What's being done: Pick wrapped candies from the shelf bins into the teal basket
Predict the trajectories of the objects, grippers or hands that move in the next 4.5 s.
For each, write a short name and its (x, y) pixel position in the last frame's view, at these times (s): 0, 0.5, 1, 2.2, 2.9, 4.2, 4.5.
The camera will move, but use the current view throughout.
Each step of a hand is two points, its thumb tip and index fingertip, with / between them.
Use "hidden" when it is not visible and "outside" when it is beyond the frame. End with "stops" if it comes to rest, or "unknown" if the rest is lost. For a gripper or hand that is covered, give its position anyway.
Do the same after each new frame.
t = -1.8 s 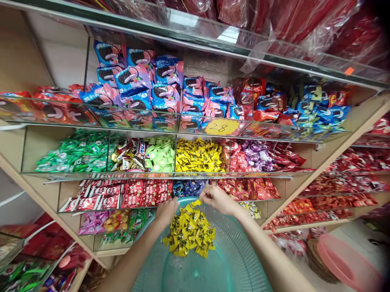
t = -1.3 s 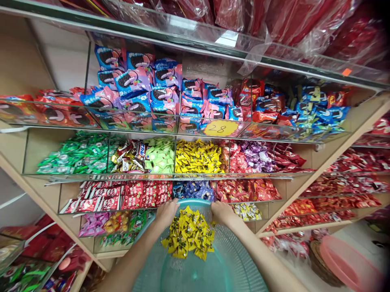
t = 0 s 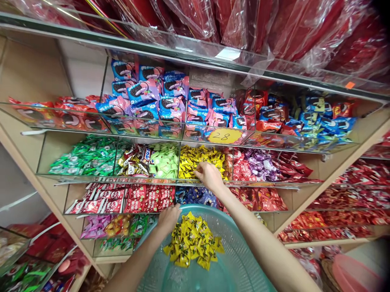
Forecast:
teal plastic basket: (204, 263) (203, 264) (201, 269) (199, 265) (201, 260) (199, 282) (203, 280)
yellow wrapped candy: hidden (201, 163) (197, 212) hidden hidden hidden hidden
yellow wrapped candy: hidden hidden hidden hidden (185, 174) (212, 229) (217, 231)
right hand: (195, 172)/(197, 171) (200, 165)/(199, 167) (206, 212)/(204, 216) (213, 222)/(212, 222) (188, 173)/(188, 173) (220, 230)/(219, 229) (224, 230)/(223, 227)

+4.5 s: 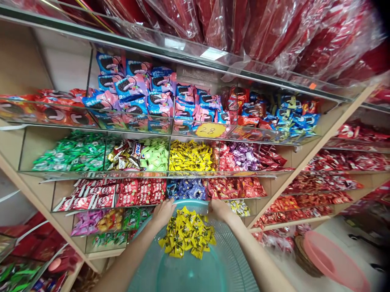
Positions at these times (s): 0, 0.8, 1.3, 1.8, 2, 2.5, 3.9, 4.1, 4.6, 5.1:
teal plastic basket: (193, 260) (197, 248) (193, 242) (198, 238) (199, 238) (200, 243) (200, 241) (199, 242) (200, 239) (201, 240)
right hand: (211, 216)/(210, 213) (203, 200)/(205, 201) (200, 192)/(201, 198) (208, 166)/(205, 168) (207, 164)/(206, 168) (205, 165)/(204, 168) (205, 195)/(204, 197) (206, 182)/(205, 186) (203, 166)/(203, 165) (207, 162)/(206, 162)

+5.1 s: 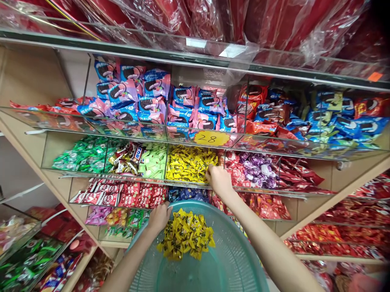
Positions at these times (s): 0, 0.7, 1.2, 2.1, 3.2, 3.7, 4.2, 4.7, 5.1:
teal plastic basket: (196, 258) (194, 265) (193, 264) (195, 261) (197, 260) (196, 266) (196, 267) (197, 265) (197, 263)
yellow wrapped candy: (207, 172) (194, 208) (198, 215) hidden hidden hidden hidden hidden hidden
yellow wrapped candy: hidden hidden hidden hidden (212, 173) (200, 191) (210, 217) (208, 218) hidden
right hand: (209, 172)/(209, 172) (199, 208)/(199, 211) (203, 212)/(203, 214) (200, 198)/(201, 200) (213, 171)/(213, 174) (205, 189)/(205, 190) (215, 216)/(215, 218) (215, 216)/(213, 219) (206, 202)/(205, 204)

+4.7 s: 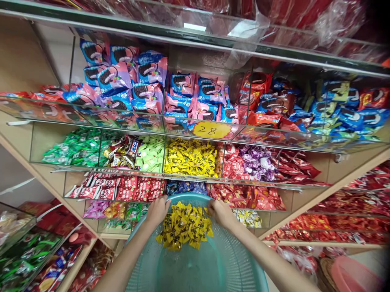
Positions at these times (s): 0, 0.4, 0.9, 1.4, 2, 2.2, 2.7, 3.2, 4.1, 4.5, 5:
right hand: (213, 208)/(211, 211) (205, 195)/(204, 197) (203, 163)/(202, 165) (200, 163)/(201, 165) (203, 158)/(203, 161) (201, 171)/(200, 172) (197, 199)/(196, 202) (198, 199)/(197, 202) (206, 167)/(205, 169) stops

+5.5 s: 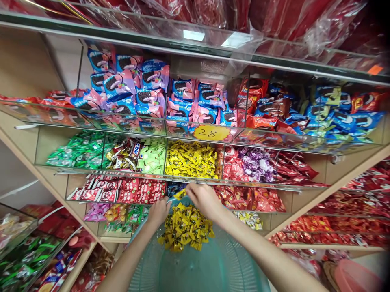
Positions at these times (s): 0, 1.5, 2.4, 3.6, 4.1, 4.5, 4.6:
right hand: (189, 189)/(189, 192) (187, 192)/(187, 193) (197, 167)/(196, 169) (198, 216)/(198, 220) (213, 239)/(211, 238) unknown

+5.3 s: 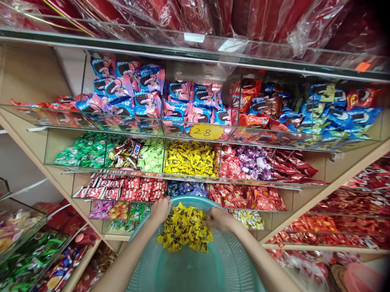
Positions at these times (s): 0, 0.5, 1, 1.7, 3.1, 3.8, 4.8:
teal plastic basket: (195, 255) (195, 254) (197, 266) (203, 283) (196, 267) (193, 274) (199, 281)
left hand: (172, 201)/(170, 200) (172, 202)/(170, 202) (167, 212)/(162, 211) (155, 236)/(149, 234) (174, 208)/(170, 209) (172, 211)/(168, 212) (174, 212)/(171, 213)

